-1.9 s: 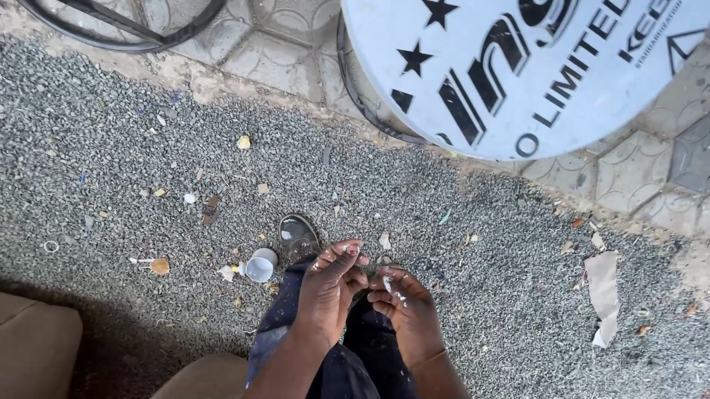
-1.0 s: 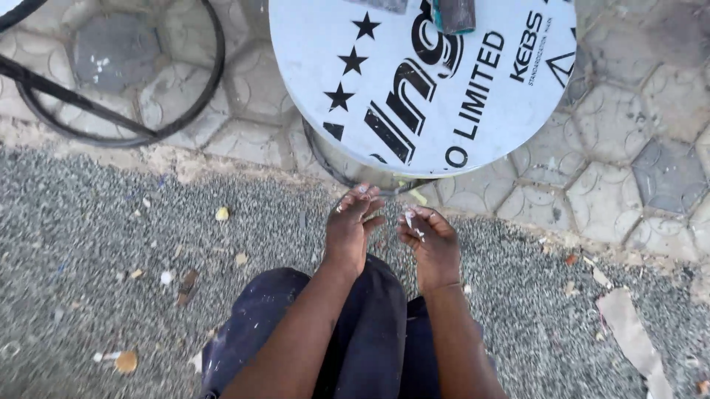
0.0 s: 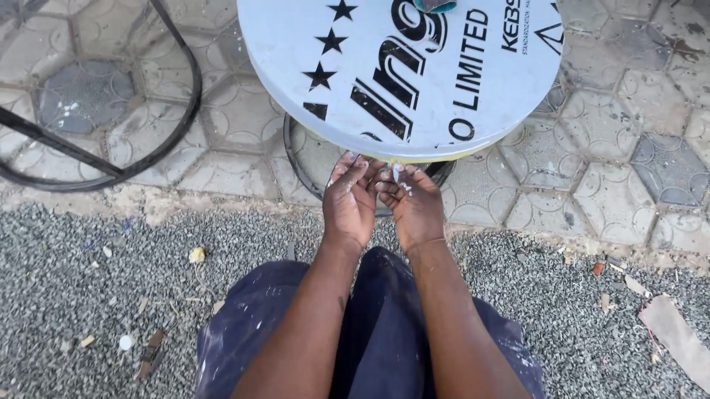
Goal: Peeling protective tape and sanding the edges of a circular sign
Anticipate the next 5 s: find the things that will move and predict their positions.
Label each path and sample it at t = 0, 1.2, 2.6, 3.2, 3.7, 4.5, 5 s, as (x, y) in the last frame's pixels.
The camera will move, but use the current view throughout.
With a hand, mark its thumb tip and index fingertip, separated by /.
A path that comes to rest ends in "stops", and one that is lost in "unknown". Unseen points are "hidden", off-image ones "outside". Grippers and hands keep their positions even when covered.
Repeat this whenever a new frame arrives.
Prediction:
long yellow masking tape strip: (399, 162) (424, 176) (464, 191) (471, 196) (475, 199) (493, 204) (474, 181)
left hand: (366, 166)/(353, 155) (377, 164)/(372, 163) (466, 185)/(473, 191) (478, 195)/(470, 206) (483, 204)/(480, 216) (495, 213)/(491, 224) (387, 171)/(383, 172)
right hand: (399, 168)/(392, 170) (432, 185)/(426, 183) (443, 219)/(431, 230) (461, 219)/(449, 232) (515, 197)/(492, 194) (503, 190)/(498, 191) (431, 211)/(429, 214)

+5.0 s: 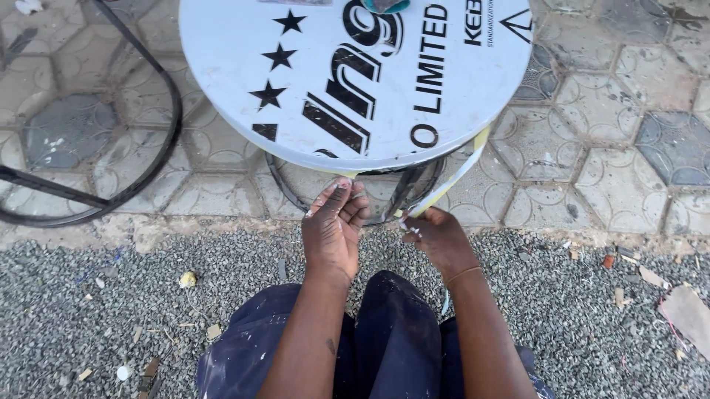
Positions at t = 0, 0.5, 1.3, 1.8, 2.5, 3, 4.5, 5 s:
long yellow masking tape strip: (449, 183) (432, 183) (465, 167) (460, 166) (346, 177) (341, 182) (324, 202) (248, 191)
left hand: (346, 183)/(346, 184) (349, 181)/(351, 185) (352, 182)/(359, 183) (354, 187)/(358, 189) (353, 181)/(353, 189) (337, 188)/(336, 199) (332, 219)/(340, 210) (254, 234)/(255, 235)
right hand: (406, 219)/(406, 222) (364, 231)/(358, 238) (360, 231)/(355, 237) (363, 229)/(357, 235) (366, 227)/(359, 232) (367, 225)/(360, 230) (382, 220)/(373, 216) (291, 229)/(287, 218)

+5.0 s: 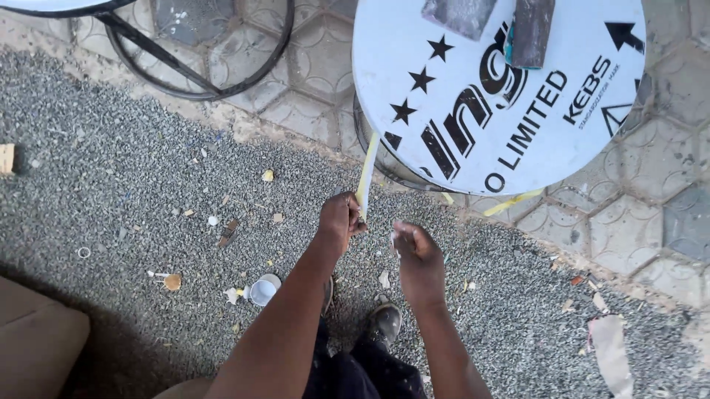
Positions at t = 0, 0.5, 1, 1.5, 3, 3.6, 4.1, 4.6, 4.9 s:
long yellow masking tape strip: (366, 180) (342, 158) (302, 115) (282, 74) outside outside outside outside outside
left hand: (359, 206)/(359, 206) (327, 207)/(324, 210) (280, 137)/(286, 131) (270, 57)/(273, 59) outside outside outside outside outside
right hand: (399, 235)/(395, 222) (327, 164)/(326, 166) (258, 149)/(258, 150) (266, 125)/(264, 120) outside outside outside outside outside

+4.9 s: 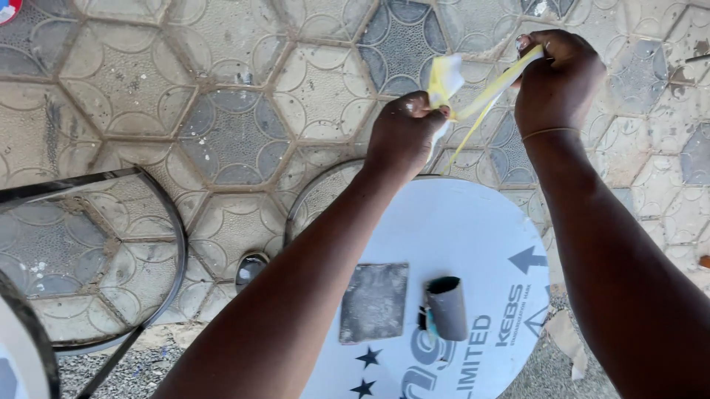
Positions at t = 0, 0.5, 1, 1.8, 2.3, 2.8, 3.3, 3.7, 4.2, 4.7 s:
long yellow masking tape strip: (453, 91) (562, 182) (602, 187) (686, 322) (571, 347) (572, 383) outside (531, 388) outside outside
left hand: (447, 111)/(449, 116) (529, 171)/(521, 163) (582, 183)/(577, 177) (703, 332)/(700, 322) (598, 356)/(578, 343) (561, 379)/(562, 381) outside/(505, 394) outside/(527, 398) (527, 395)/(512, 381) outside
right hand: (539, 64)/(517, 45) (612, 174)/(605, 171) (558, 245)/(557, 229) (574, 273)/(571, 275) (565, 334)/(563, 328) (585, 391)/(589, 386) (540, 359)/(527, 351) (545, 376)/(534, 371) (537, 398)/(529, 398) outside

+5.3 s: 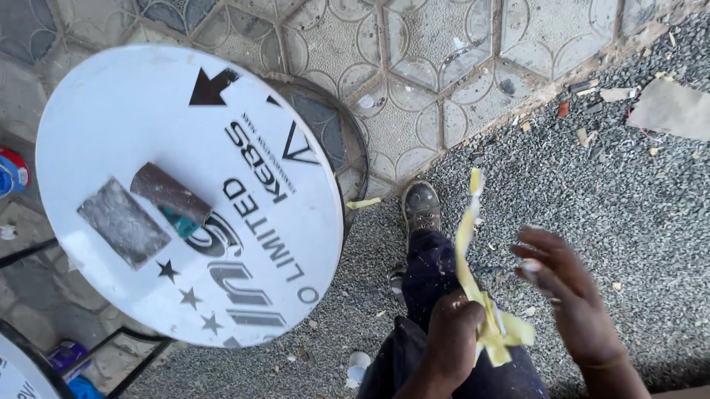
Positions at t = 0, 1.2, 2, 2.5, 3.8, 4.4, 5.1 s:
long yellow masking tape strip: (488, 316) (496, 302) (542, 272) (501, 274) (370, 232) (368, 194) (369, 193)
short yellow tape scrap: (363, 203) (363, 203) (363, 203) (363, 203) (364, 203) (382, 200) (389, 210)
left hand: (477, 317)/(464, 324) (456, 268)/(494, 270) (516, 234)/(515, 235) (459, 264)/(490, 238) (374, 224)/(371, 230) (349, 191)/(356, 190) (357, 182)/(363, 175)
right hand: (537, 266)/(519, 236) (512, 301)/(504, 291) (530, 230)/(516, 212) (505, 261)/(499, 271) (387, 208)/(375, 203) (371, 191)/(372, 188) (356, 177)/(356, 185)

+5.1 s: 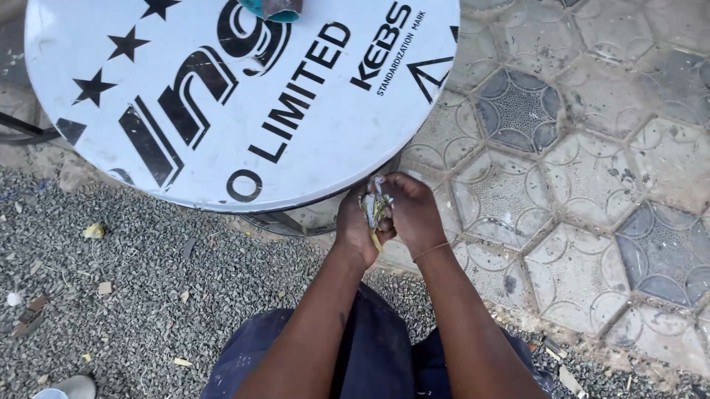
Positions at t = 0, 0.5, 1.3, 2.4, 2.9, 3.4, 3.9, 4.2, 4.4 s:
long yellow masking tape strip: (374, 207) (372, 200) (355, 200) (370, 192) stops
short yellow tape scrap: (375, 237) (373, 230) (359, 231) (377, 223) (379, 227) stops
left hand: (381, 183)/(389, 188) (372, 175)/(386, 176) (342, 185)/(365, 180) (348, 170)/(372, 163) (357, 168)/(381, 160) (356, 167)/(379, 161) stops
right hand: (383, 181)/(374, 187) (435, 151)/(416, 139) (418, 136)/(404, 133) (432, 137)/(433, 131) (426, 139)/(432, 134) (430, 143)/(432, 143) (473, 152)/(462, 159) (455, 151)/(449, 161) (437, 140)/(435, 143)

